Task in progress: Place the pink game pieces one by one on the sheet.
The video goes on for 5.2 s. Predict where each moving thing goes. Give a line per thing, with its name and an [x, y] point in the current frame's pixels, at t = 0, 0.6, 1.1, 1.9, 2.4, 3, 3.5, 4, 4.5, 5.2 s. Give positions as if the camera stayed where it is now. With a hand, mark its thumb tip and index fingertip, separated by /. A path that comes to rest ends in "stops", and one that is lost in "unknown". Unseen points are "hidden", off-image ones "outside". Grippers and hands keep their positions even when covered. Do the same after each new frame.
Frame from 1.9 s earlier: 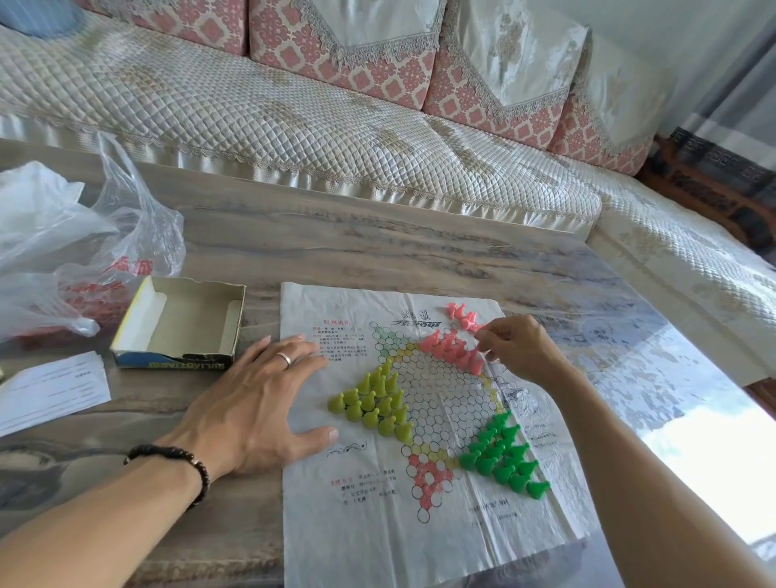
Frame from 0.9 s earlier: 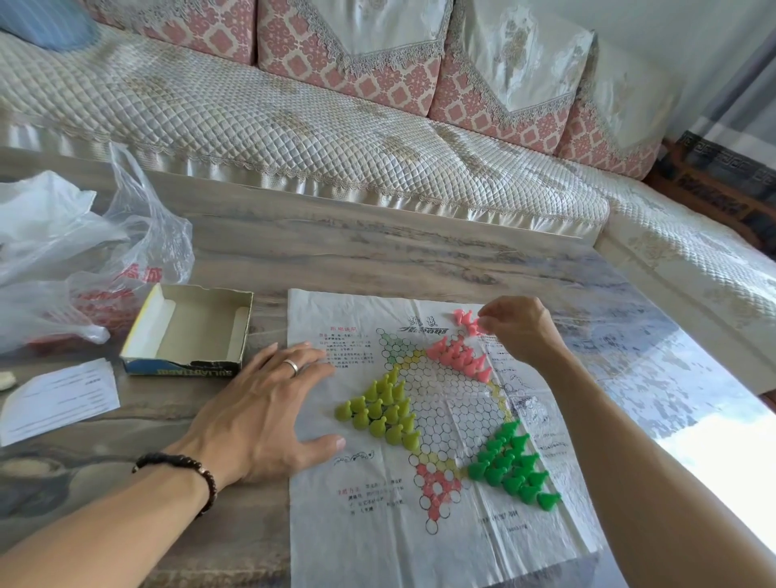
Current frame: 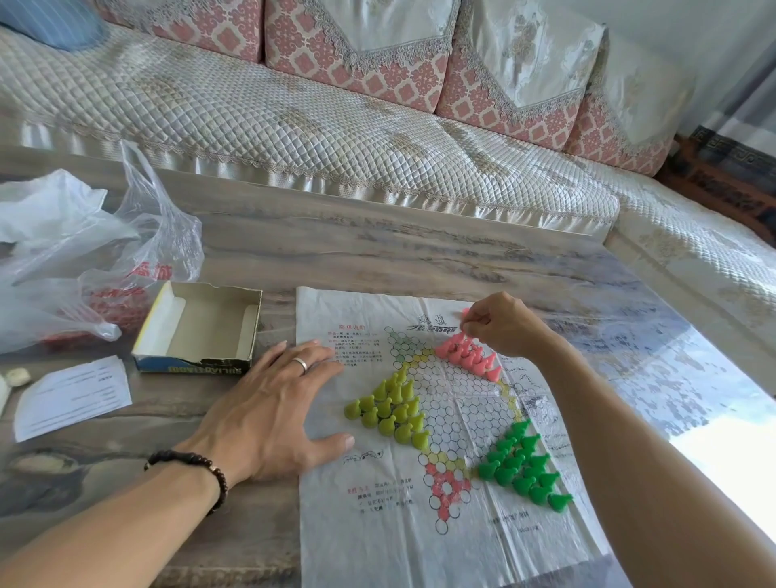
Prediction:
pink cone game piece: [483, 324] [483, 324] [467, 323] [480, 328] [481, 332] [483, 329] [484, 328] stops
right hand: [467, 326]/[462, 332] [491, 300]/[478, 300] [471, 308]/[461, 309] [488, 328]/[489, 329] [483, 331]/[482, 338] [478, 324]/[477, 334] [489, 329]/[482, 321] [500, 318]/[493, 316] [496, 339]/[492, 344] [486, 330]/[488, 341]

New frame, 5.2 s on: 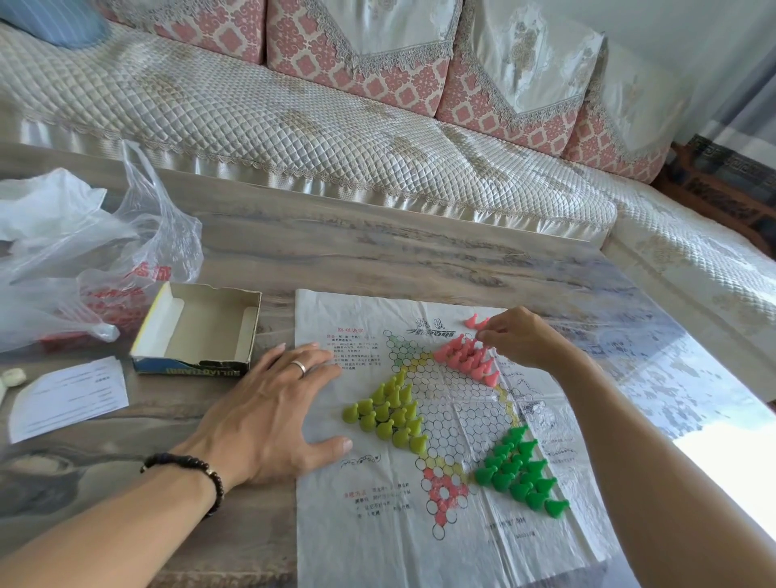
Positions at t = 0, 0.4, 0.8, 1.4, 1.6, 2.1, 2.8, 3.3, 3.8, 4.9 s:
pink cone game piece: [470, 323] [470, 323] [471, 323] [477, 326] stops
right hand: [484, 335]/[486, 345] [484, 325]/[482, 340] [492, 318]/[485, 327] [476, 327]/[471, 329] [472, 326]/[467, 328] [482, 316]/[478, 322] [489, 328]/[490, 331] [500, 329]/[500, 328] [490, 328]/[494, 329] [484, 329]/[485, 336]

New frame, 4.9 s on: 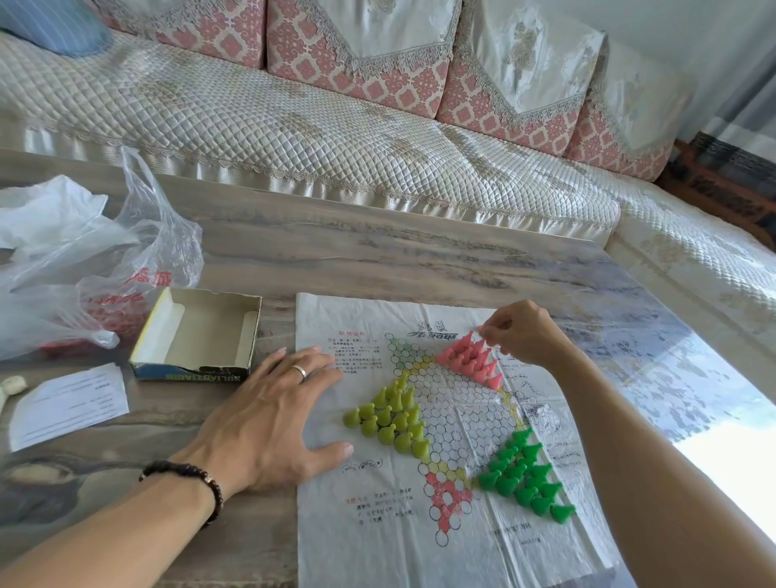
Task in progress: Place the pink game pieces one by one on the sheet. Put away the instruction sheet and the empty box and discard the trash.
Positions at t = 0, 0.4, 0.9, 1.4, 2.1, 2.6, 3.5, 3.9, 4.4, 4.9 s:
colorful printed box lid: [198, 335] [198, 335] [198, 335] [198, 335] [198, 335] [198, 335] [198, 335] [198, 335] [198, 335] [200, 351]
plain cardboard box base: hidden hidden hidden outside outside outside outside outside outside [22, 449]
small white instruction sheet: [69, 405] [69, 405] [69, 405] [69, 405] [69, 405] [69, 405] [81, 426] [71, 412] outside outside
left hand: [360, 443]/[353, 356] [359, 444]/[352, 356] [358, 445]/[351, 355] [359, 445]/[351, 355] [363, 443]/[347, 360] [191, 517]/[203, 427] [11, 393]/[46, 391] outside outside outside
right hand: [487, 331]/[487, 338] [492, 316]/[488, 310] [488, 327]/[485, 331] [481, 330]/[476, 331] [433, 336]/[445, 302] [317, 388]/[333, 342] [90, 440]/[113, 400] [117, 404]/[108, 397] outside [206, 406]/[182, 407]

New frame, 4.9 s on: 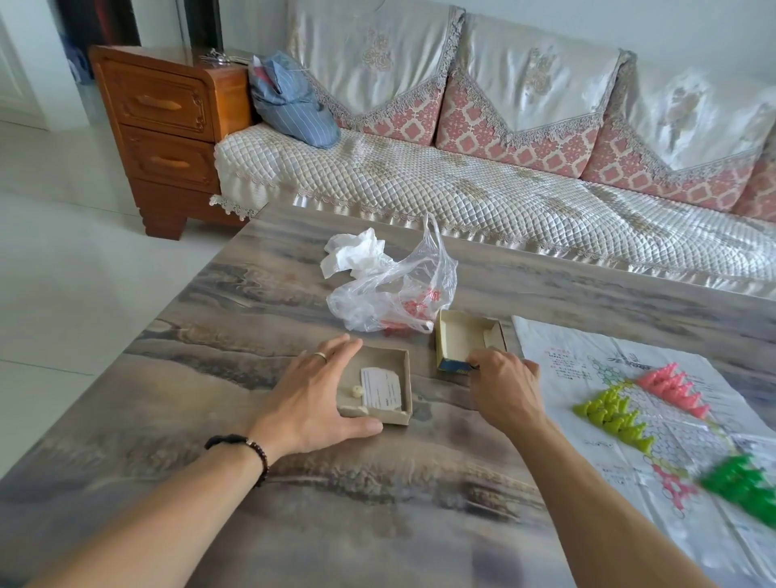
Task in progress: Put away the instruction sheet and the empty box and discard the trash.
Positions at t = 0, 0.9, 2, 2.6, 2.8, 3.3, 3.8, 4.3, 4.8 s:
colorful printed box lid: [470, 342] [392, 397] [374, 393] [252, 356] [218, 337] [214, 324] [219, 307] stops
plain cardboard box base: [373, 384] [376, 398] [375, 402] [268, 365] [241, 348] [241, 337] hidden hidden hidden
crumpled white tissue: [355, 253] [355, 253] [355, 253] [355, 253] [355, 253] [355, 253] [360, 254] [374, 268] [459, 273]
clear plastic bag with red print: [400, 291] [400, 291] [400, 291] [400, 291] [400, 291] [400, 291] [400, 291] [395, 291] [521, 322]
left hand: [384, 424]/[361, 335] [379, 352]/[375, 324] [375, 364]/[370, 337] [248, 389]/[258, 316] [213, 364]/[227, 298] [209, 355]/[224, 288] [346, 259]/[348, 228] [374, 271]/[367, 267] [483, 286]/[474, 281]
right hand: [488, 375]/[471, 374] [426, 364]/[423, 367] [397, 349]/[412, 339] [270, 338]/[291, 328] [241, 318]/[259, 316] [238, 306]/[263, 301] [365, 313]/[394, 270] [410, 302]/[406, 300] [571, 333]/[558, 301]

